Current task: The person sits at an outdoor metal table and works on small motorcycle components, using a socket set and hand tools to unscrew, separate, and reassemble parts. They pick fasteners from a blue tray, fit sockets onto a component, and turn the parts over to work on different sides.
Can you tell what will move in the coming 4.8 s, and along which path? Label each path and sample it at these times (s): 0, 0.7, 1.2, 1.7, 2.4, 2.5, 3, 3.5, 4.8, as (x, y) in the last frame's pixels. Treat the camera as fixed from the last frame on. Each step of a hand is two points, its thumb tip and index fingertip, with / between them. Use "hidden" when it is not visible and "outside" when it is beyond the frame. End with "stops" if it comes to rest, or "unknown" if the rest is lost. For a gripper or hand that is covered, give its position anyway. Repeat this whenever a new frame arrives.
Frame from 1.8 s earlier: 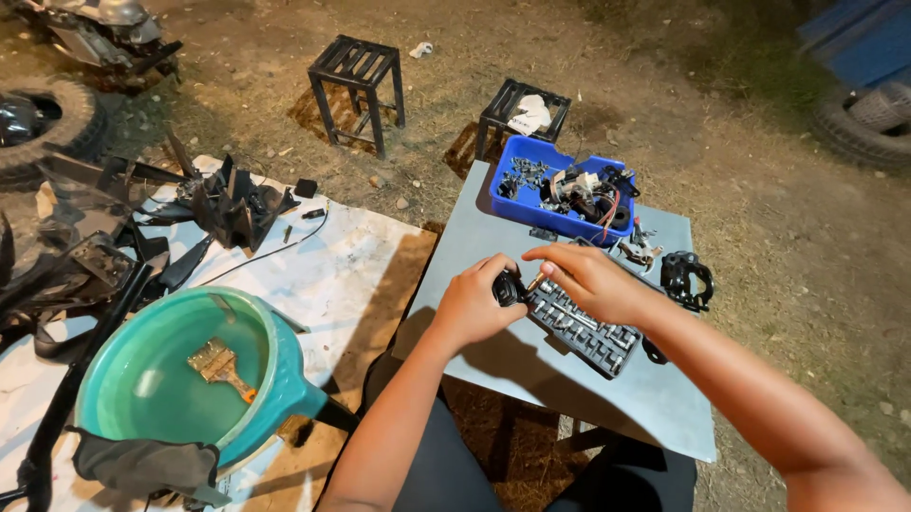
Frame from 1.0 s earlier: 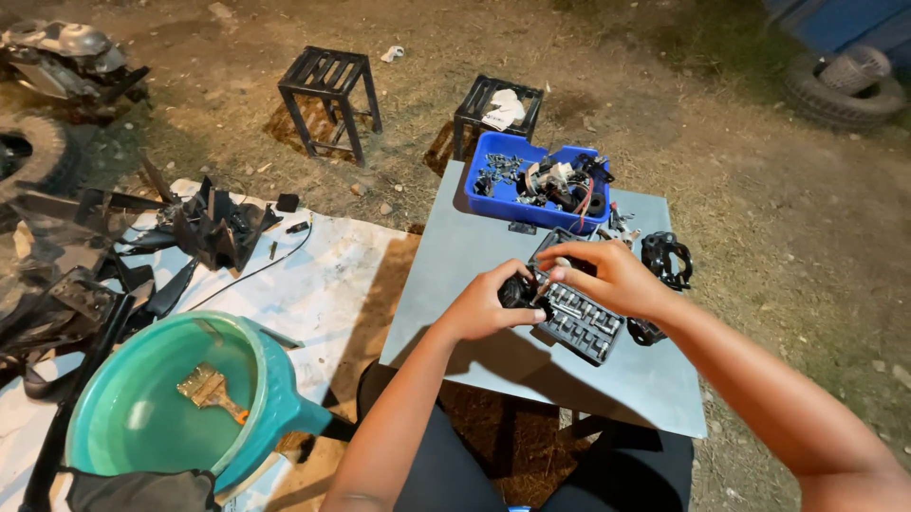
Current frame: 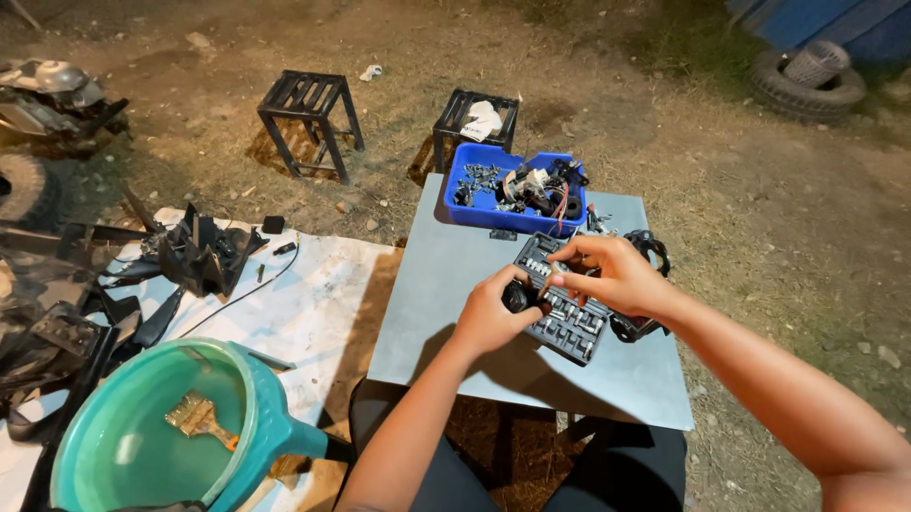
small black plastic motorcycle component: (520, 296) (571, 300) (642, 308) (651, 317) (649, 309) (642, 310) (628, 308) (618, 307) (544, 283)
ratchet wrench with red and black handle: (562, 269) (628, 274) (721, 333) (732, 302) (721, 324) (713, 296) (703, 324) (696, 287) (603, 294)
left hand: (547, 319)/(531, 294) (595, 314)/(581, 301) (664, 332)/(649, 325) (672, 333)/(660, 329) (665, 321)/(658, 313) (655, 322)/(648, 318) (641, 323)/(639, 310) (637, 316)/(627, 310) (567, 296)/(559, 284)
right hand: (555, 281)/(551, 267) (622, 289)/(606, 269) (688, 305)/(686, 302) (714, 316)/(701, 290) (688, 296)/(692, 284) (694, 308)/(689, 280) (668, 288)/(676, 283) (683, 308)/(666, 281) (578, 262)/(591, 257)

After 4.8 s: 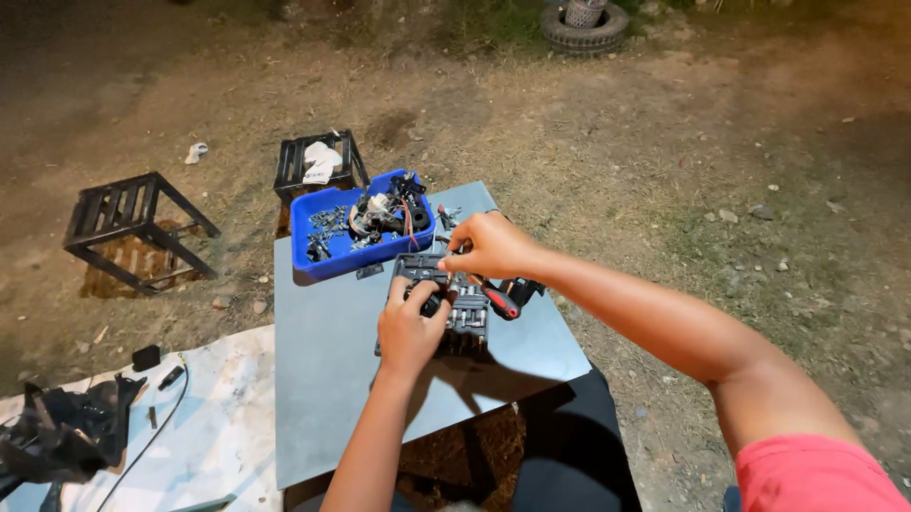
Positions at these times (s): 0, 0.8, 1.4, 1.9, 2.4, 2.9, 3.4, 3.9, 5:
small black plastic motorcycle component: (427, 299) (410, 293) (406, 299) (406, 304) (397, 302) (395, 305) (406, 311) (406, 310) (364, 347)
ratchet wrench with red and black handle: (480, 284) (470, 273) (464, 271) (423, 267) (422, 265) (446, 287) (422, 269) (423, 265) (381, 304)
left hand: (452, 300)/(440, 293) (428, 291)/(419, 282) (433, 295)/(413, 288) (430, 304)/(425, 301) (418, 298)/(406, 294) (415, 306)/(406, 296) (425, 310)/(420, 312) (424, 303)/(416, 300) (377, 344)/(374, 348)
right hand: (444, 268)/(456, 256) (423, 263)/(432, 252) (419, 260)/(426, 255) (426, 280)/(403, 265) (422, 280)/(402, 266) (411, 270)/(431, 268) (423, 285)/(405, 270) (419, 276)/(408, 266) (381, 326)/(353, 313)

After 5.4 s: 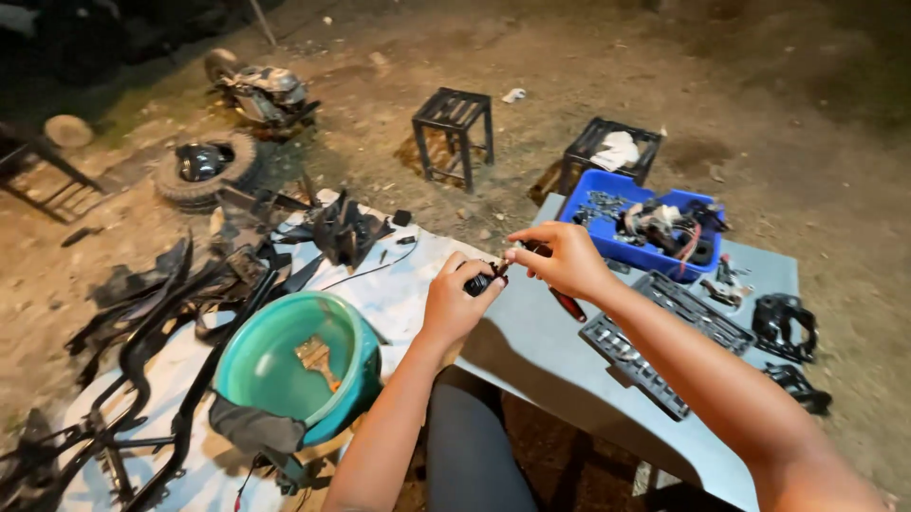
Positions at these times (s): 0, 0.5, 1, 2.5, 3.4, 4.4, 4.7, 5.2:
small black plastic motorcycle component: (480, 283) (513, 280) (633, 296) (750, 346) (706, 343) (690, 335) (677, 326) (639, 303)
ratchet wrench with red and black handle: (547, 282) (582, 281) (694, 271) (834, 334) (787, 330) (765, 317) (759, 356) (705, 307)
left hand: (500, 284)/(491, 276) (535, 291)/(522, 280) (655, 308)/(645, 299) (778, 359)/(770, 359) (721, 353)/(713, 351) (706, 348)/(694, 348) (709, 347)/(696, 323) (654, 323)/(648, 274)
right hand: (510, 256)/(510, 242) (539, 263)/(536, 250) (684, 286)/(668, 263) (819, 342)/(807, 315) (780, 345)/(765, 320) (752, 332)/(739, 306) (719, 316)/(729, 305) (688, 315)/(690, 281)

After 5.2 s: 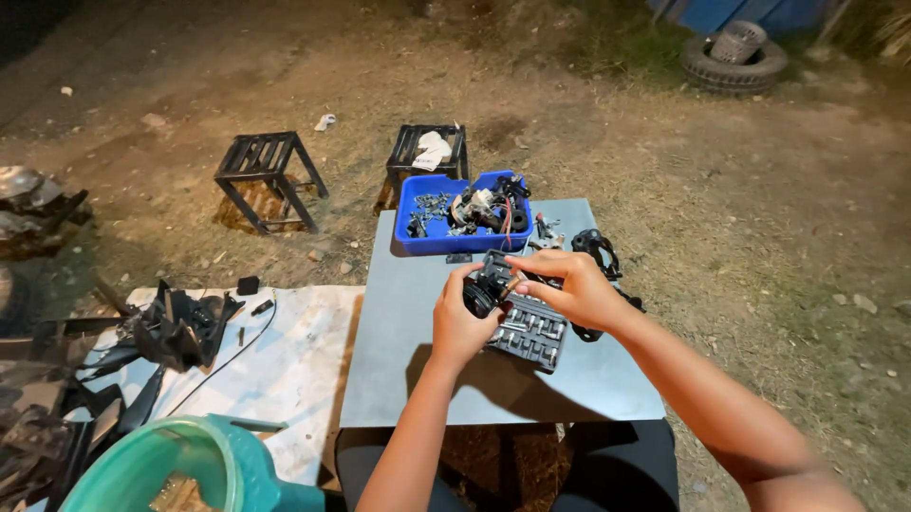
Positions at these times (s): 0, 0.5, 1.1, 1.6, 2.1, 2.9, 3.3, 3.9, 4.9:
left hand: (501, 304)/(477, 265) (510, 322)/(488, 289) (520, 325)/(499, 288) (497, 304)/(485, 283) (493, 302)/(491, 289) (498, 300)/(492, 285) (495, 309)/(488, 302) (485, 308)/(486, 291) (492, 314)/(492, 295)
right hand: (519, 290)/(509, 260) (513, 293)/(507, 273) (519, 294)/(511, 279) (508, 280)/(506, 268) (511, 282)/(507, 265) (501, 280)/(509, 269) (515, 302)/(495, 281) (505, 291)/(505, 280) (510, 292)/(509, 278)

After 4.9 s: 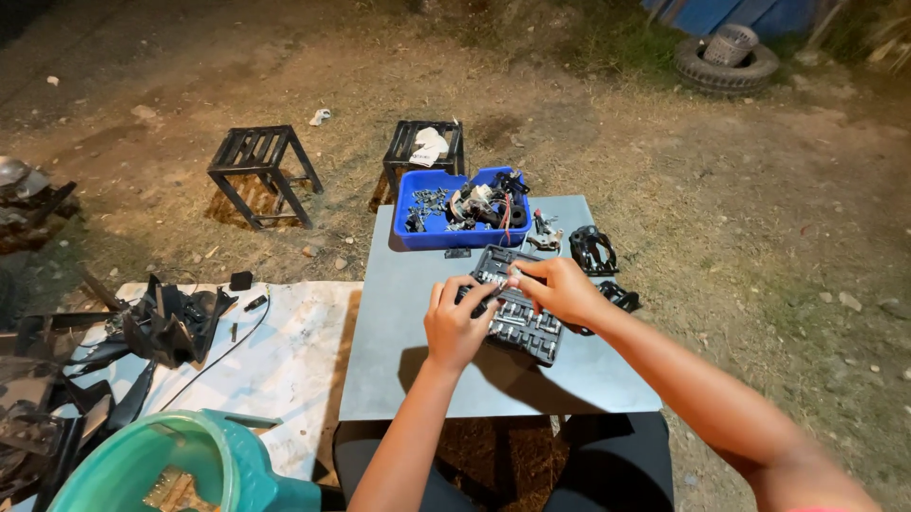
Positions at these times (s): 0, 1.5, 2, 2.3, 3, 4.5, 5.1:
small black plastic motorcycle component: (475, 297) (453, 311) (467, 312) (474, 308) (483, 314) (467, 319) (477, 334)
ratchet wrench with red and black handle: (524, 277) (545, 276) (520, 312) (521, 341) (524, 348) (517, 319) (515, 317)
left hand: (495, 305)/(495, 286) (485, 313)/(436, 277) (490, 326)/(458, 282) (480, 318)/(466, 286) (471, 315)/(471, 291) (437, 321)/(459, 290) (445, 332)/(470, 304)
right hand: (512, 284)/(511, 271) (520, 278)/(524, 285) (492, 293)/(493, 300) (496, 289)/(509, 301) (505, 289)/(513, 304) (489, 355)/(485, 299) (490, 345)/(482, 307)

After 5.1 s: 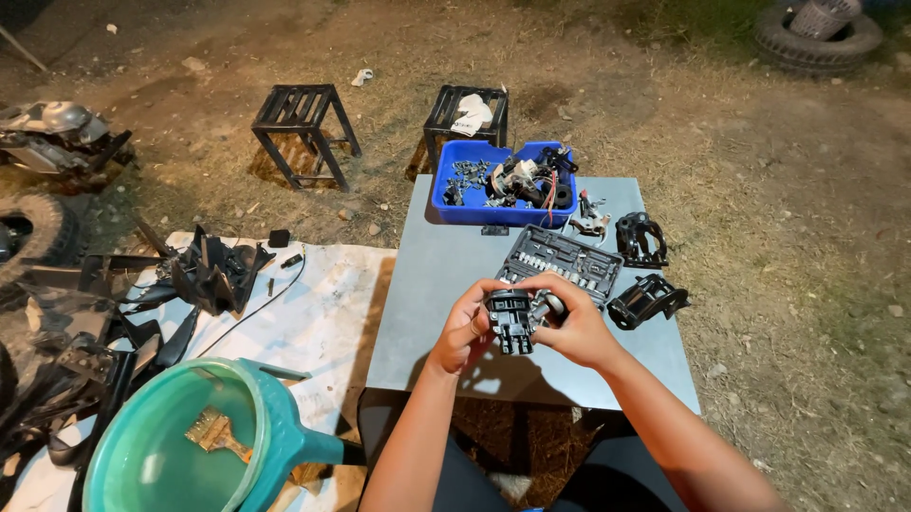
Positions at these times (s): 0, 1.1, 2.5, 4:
small black plastic motorcycle component: (511, 319) (512, 322) (508, 302) (506, 287)
ratchet wrench with red and black handle: (552, 304) (570, 301) (555, 299) (555, 305)
left hand: (479, 314)/(506, 287) (523, 360)/(509, 308) (514, 317)/(511, 276) (491, 299)/(474, 276)
right hand: (524, 331)/(519, 291) (565, 330)/(535, 286) (527, 308)/(528, 296) (520, 315)/(531, 282)

